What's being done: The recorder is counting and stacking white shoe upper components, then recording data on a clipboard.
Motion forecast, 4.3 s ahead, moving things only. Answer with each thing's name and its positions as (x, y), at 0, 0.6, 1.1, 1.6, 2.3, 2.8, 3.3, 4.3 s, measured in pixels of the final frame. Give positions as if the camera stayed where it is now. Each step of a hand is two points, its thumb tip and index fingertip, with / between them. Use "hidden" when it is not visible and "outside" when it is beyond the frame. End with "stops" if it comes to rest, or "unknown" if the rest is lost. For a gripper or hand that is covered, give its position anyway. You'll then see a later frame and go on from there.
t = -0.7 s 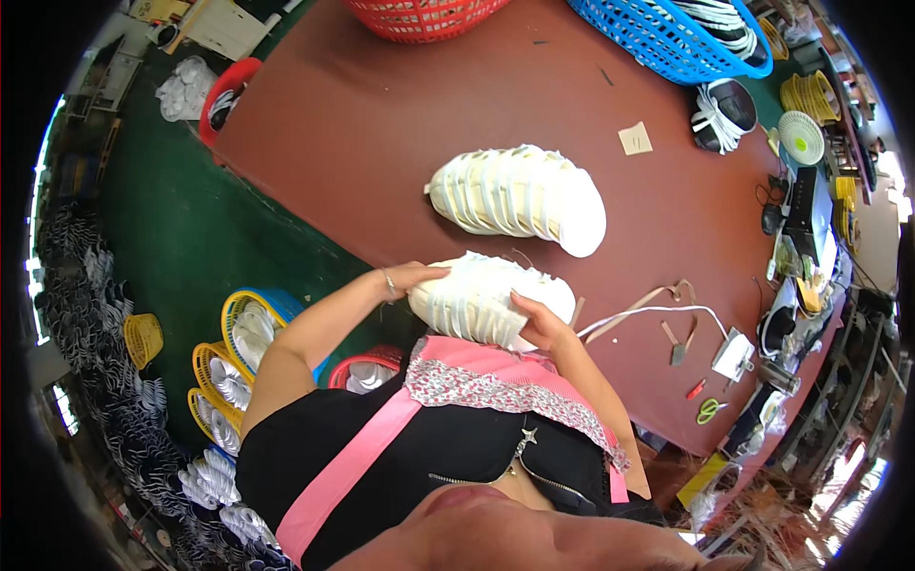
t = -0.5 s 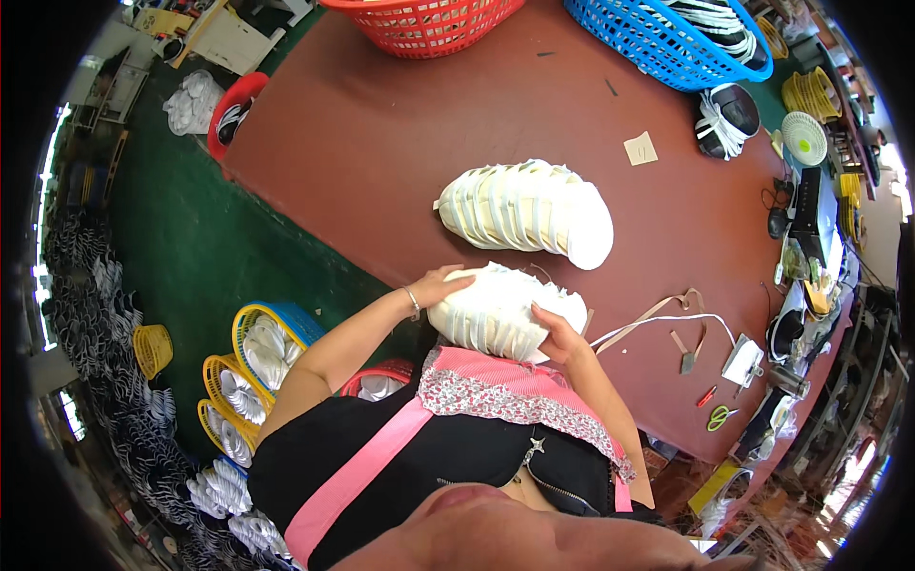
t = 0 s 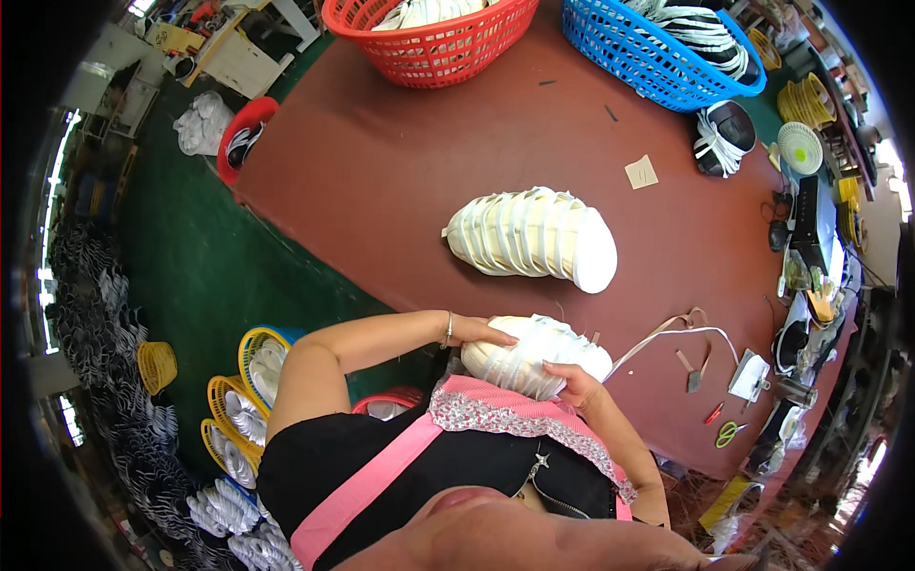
stack of white shoe uppers: (535, 355) (527, 333) (520, 321) stops
stack of white shoe uppers: (530, 237) (530, 237) (530, 237) (530, 237) (528, 247) (556, 254) (569, 258) (551, 240)
white tying strap: (666, 333) (666, 333) (666, 333) (438, 261) (448, 273) (591, 344) (594, 343) (649, 330)
left hand: (513, 341)/(521, 330) (479, 285)/(496, 304) (459, 275)/(472, 284) (422, 231)/(421, 231) (462, 244)/(468, 241) (518, 228)/(522, 200) (532, 244)/(541, 210) (561, 218)/(578, 201)
right hand: (545, 363)/(527, 352) (555, 327)/(556, 320) (537, 314)/(549, 320) (605, 257)/(594, 256) (527, 234)/(520, 228) (569, 249)/(552, 248) (584, 232)/(560, 231) (533, 229)/(521, 228)

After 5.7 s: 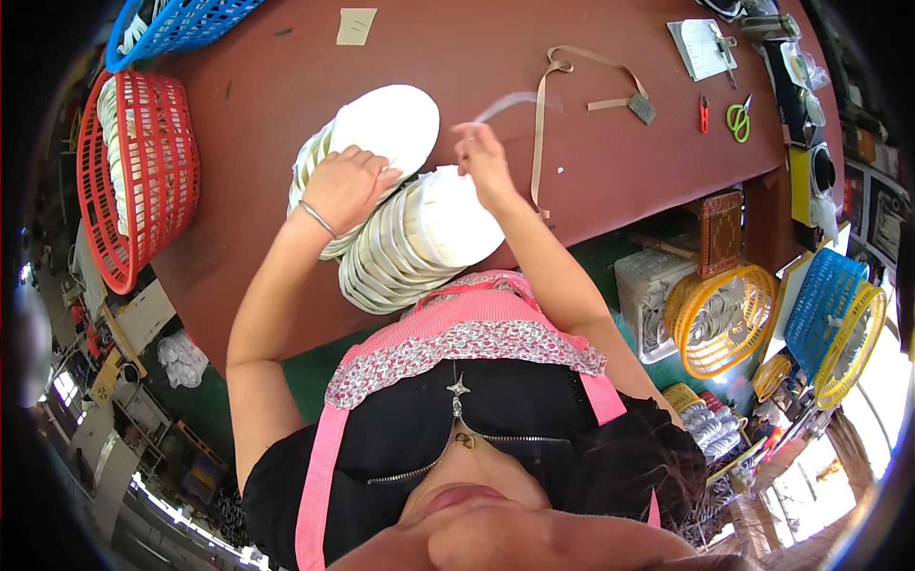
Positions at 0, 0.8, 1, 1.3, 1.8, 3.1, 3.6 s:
white tying strap: (493, 108) (398, 186) (406, 177) (398, 199) (394, 192) (385, 202) hidden
left hand: (390, 173)/(384, 169) (403, 183)/(409, 190) (384, 161)/(381, 172) (379, 155)/(378, 168) (403, 166)/(397, 182) (365, 166)/(367, 164) (421, 154)/(425, 130)
right hand: (466, 135)/(456, 136) (420, 185)/(412, 164) (440, 202)/(443, 194) (435, 214)/(441, 237) (397, 202)/(394, 188) (406, 240)/(406, 240) (665, 73)/(668, 66)

